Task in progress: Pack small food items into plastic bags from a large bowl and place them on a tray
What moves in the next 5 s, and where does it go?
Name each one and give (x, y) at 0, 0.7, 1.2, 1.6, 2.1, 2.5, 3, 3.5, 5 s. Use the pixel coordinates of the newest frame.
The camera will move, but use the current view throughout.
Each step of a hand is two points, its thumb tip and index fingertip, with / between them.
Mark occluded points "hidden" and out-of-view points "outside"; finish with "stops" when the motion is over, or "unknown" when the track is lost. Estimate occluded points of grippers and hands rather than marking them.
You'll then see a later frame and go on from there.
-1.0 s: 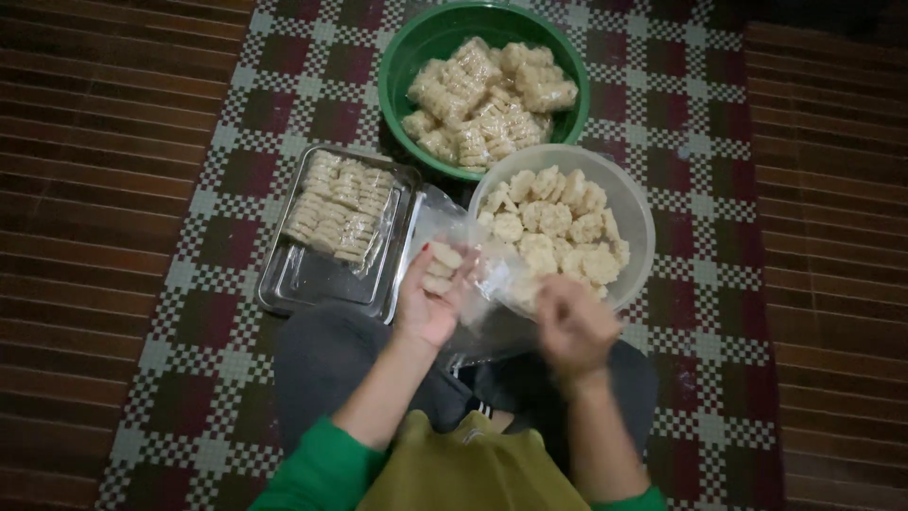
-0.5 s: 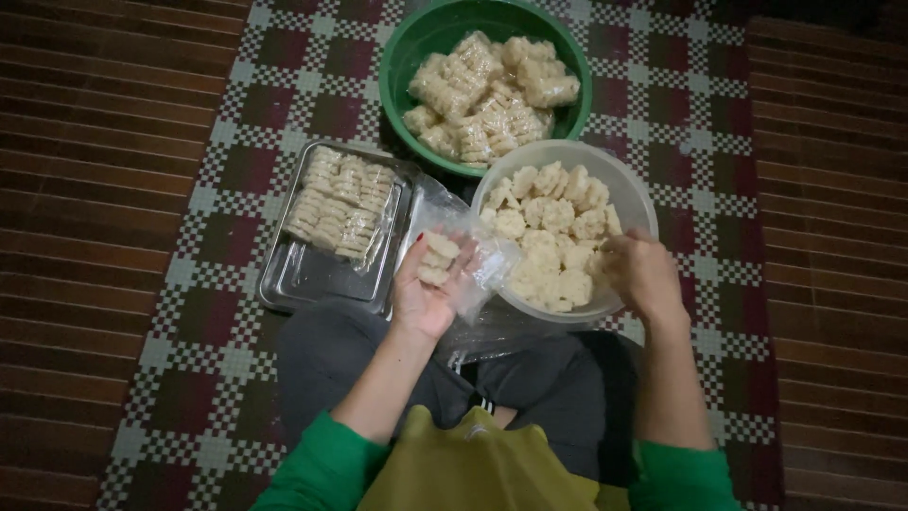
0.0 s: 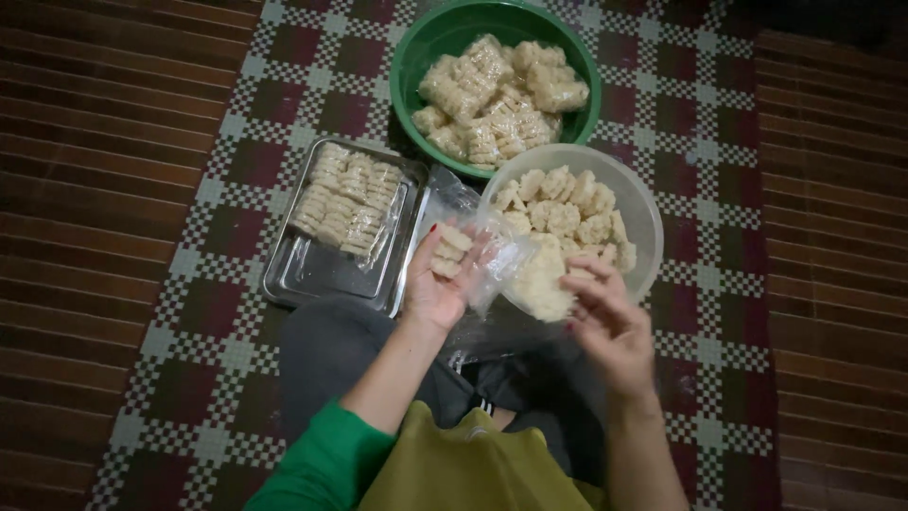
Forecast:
clear plastic bag of crackers: (474, 257) (500, 266) (509, 269) (501, 263) (463, 253) (462, 253) (469, 249) (483, 257) (507, 270)
round white rice cracker: (550, 297) (509, 259) (504, 237) (482, 238) (443, 226) (442, 226) (448, 221) (462, 228) (493, 243)
round white rice cracker: hidden hidden hidden hidden hidden (573, 279) (547, 295) (501, 276) (505, 227)
left hand: (433, 229)/(448, 223) (463, 243)/(475, 226) (482, 264)/(487, 253) (456, 252)/(473, 249) (420, 238)/(438, 229) (417, 234)/(436, 228) (426, 229)/(446, 221) (441, 240)/(462, 235) (453, 250)/(489, 225)
right hand: (562, 316)/(566, 284) (514, 287)/(529, 289) (512, 267)/(549, 244) (518, 271)/(520, 253) (568, 264)/(561, 246) (560, 256)/(564, 261) (552, 316)/(551, 286) (508, 293)/(517, 291) (534, 279)/(539, 254)

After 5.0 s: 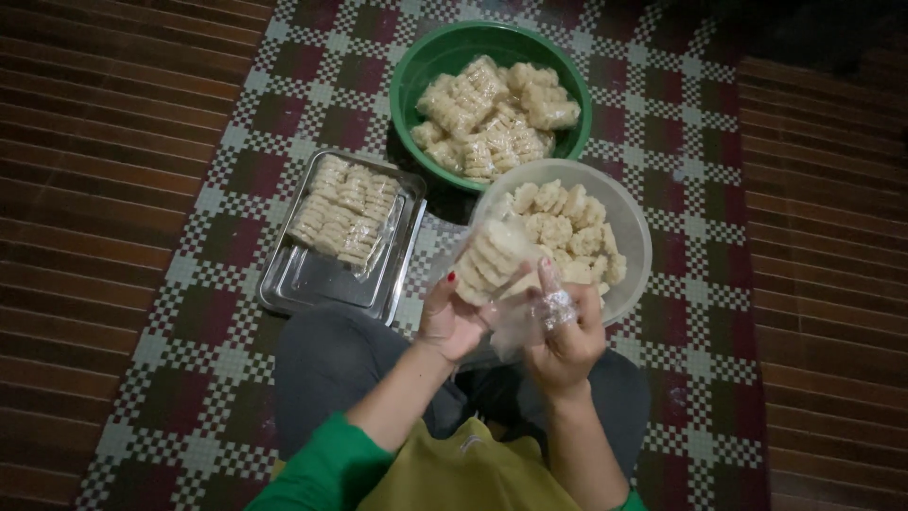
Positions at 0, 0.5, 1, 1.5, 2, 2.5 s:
clear plastic bag of crackers: (506, 278) (470, 268) (463, 261) (466, 260) (482, 268) (499, 276)
round white rice cracker: (494, 253) (451, 242) (447, 237) (448, 234) (464, 242) (480, 256)
round white rice cracker: (505, 237) (457, 225) (453, 222) (453, 220) (470, 226) (489, 240)
round white rice cracker: hidden (574, 297) (552, 294) (555, 292) (503, 287) (528, 274)
left hand: (454, 259)/(489, 235) (415, 257)/(445, 231) (415, 250)/(439, 227) (417, 250)/(438, 227) (432, 256)/(452, 232) (457, 283)/(465, 231)
right hand: (533, 287)/(539, 263) (602, 272)/(585, 275) (533, 306)/(539, 282) (557, 297)/(564, 292) (516, 310)/(521, 305) (529, 321)/(541, 307)

